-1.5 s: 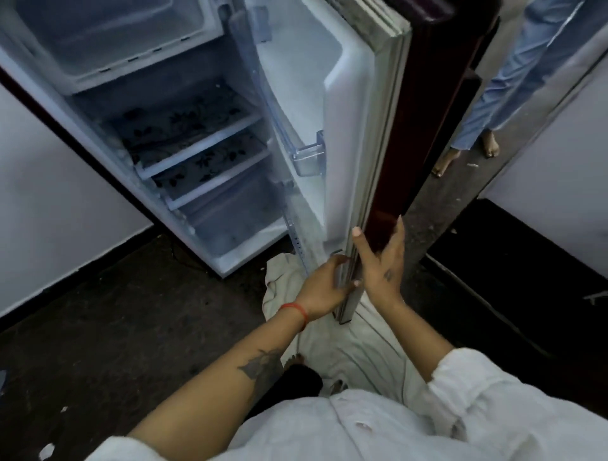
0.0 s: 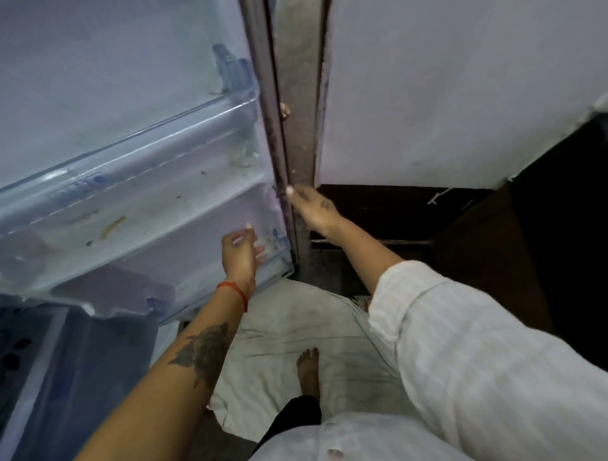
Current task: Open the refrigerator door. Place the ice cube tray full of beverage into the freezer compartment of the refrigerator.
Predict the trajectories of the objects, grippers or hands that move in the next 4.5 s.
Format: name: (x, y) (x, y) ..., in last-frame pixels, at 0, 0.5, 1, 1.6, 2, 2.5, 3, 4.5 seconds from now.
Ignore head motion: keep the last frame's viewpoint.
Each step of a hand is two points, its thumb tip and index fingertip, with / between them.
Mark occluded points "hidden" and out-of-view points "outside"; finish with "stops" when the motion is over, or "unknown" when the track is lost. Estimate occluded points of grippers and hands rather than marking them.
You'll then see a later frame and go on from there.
white ice cube tray: hidden outside outside outside outside outside (460, 324) outside
left hand: (248, 224)/(249, 231) (491, 314)/(477, 298) outside outside outside outside (374, 341)/(369, 322) outside
right hand: (287, 188)/(294, 185) (525, 347)/(531, 311) outside outside outside outside (559, 382)/(563, 354) outside

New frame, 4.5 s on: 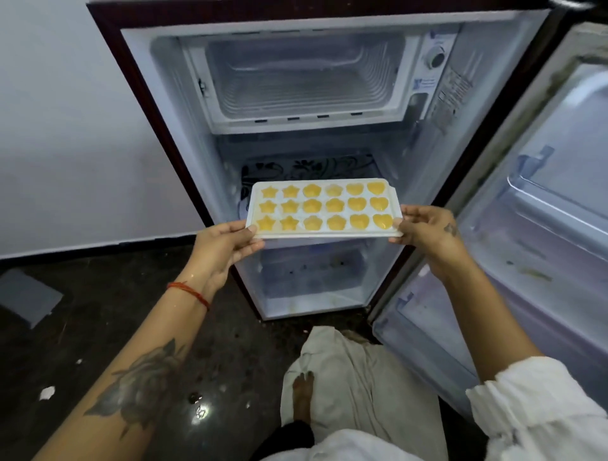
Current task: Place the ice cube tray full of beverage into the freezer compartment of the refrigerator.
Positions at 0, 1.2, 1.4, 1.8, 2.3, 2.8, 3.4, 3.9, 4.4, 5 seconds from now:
maroon refrigerator door: (523, 238) (523, 238) (523, 238) (523, 238) (523, 238) (554, 248) (505, 261) (375, 226) (337, 191) (352, 167)
white ice cube tray: (323, 208) (306, 91) (307, 89) (304, 92) (304, 92) (304, 92) (304, 92) (304, 92) hidden hidden
left hand: (255, 229)/(254, 225) (249, 116)/(251, 106) (252, 110)/(257, 112) (325, 209)/(316, 192) (526, 387)/(519, 342) (552, 448)/(540, 392) outside outside/(335, 460) (246, 393)/(205, 351) (202, 256)/(185, 229)
right hand: (393, 221)/(393, 213) (361, 96)/(361, 82) (359, 93)/(361, 91) (381, 214)/(385, 203) outside outside outside/(497, 455) outside (261, 410)/(276, 361) (205, 261)/(225, 240)

